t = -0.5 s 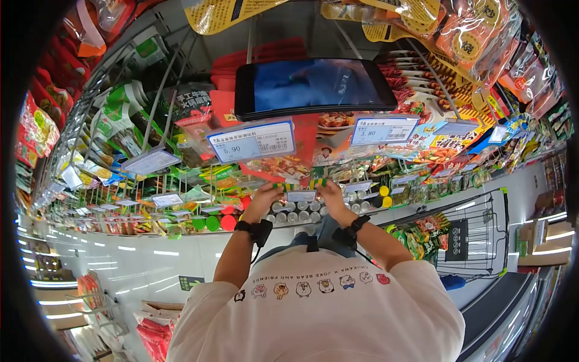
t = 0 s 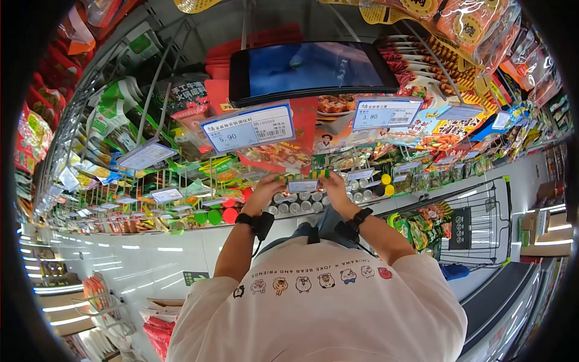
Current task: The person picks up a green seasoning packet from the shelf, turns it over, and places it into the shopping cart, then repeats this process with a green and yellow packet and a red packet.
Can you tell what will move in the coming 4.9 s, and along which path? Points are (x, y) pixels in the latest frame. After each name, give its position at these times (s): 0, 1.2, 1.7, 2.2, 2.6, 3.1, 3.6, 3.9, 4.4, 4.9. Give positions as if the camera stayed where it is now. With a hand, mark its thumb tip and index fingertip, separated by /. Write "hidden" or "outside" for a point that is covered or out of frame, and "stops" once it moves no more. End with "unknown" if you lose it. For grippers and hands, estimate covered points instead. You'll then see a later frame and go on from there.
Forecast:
green and yellow striped seasoning packet: (305, 175) (317, 167) (318, 166) (322, 161) hidden hidden hidden hidden hidden hidden
left hand: (282, 181)/(286, 178) (286, 175)/(288, 174) (283, 174)/(284, 173) (286, 179)/(287, 172) (292, 170)/(298, 164) (290, 166)/(292, 157) (283, 174)/(286, 163) (282, 175)/(285, 160) (284, 169)/(285, 161) (292, 164)/(290, 160)
right hand: (320, 176)/(319, 176) (319, 171)/(319, 169) (318, 165)/(317, 164) (317, 159)/(323, 165) (308, 161)/(306, 166) (304, 155)/(306, 152) (305, 154)/(306, 156) (306, 156)/(306, 159) (304, 160)/(308, 161) (304, 159)/(306, 156)

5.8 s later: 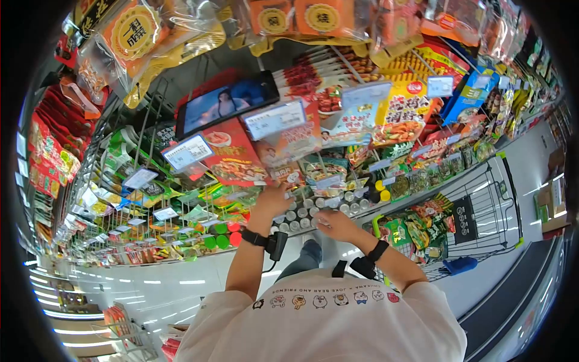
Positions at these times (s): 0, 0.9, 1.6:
red seasoning packet: hidden (411, 253) (393, 249)
left hand: (296, 201)/(286, 186) (402, 239)/(398, 241) (400, 233)/(401, 228)
right hand: (320, 227)/(318, 217) (423, 255)/(424, 255) (390, 254)/(389, 255)

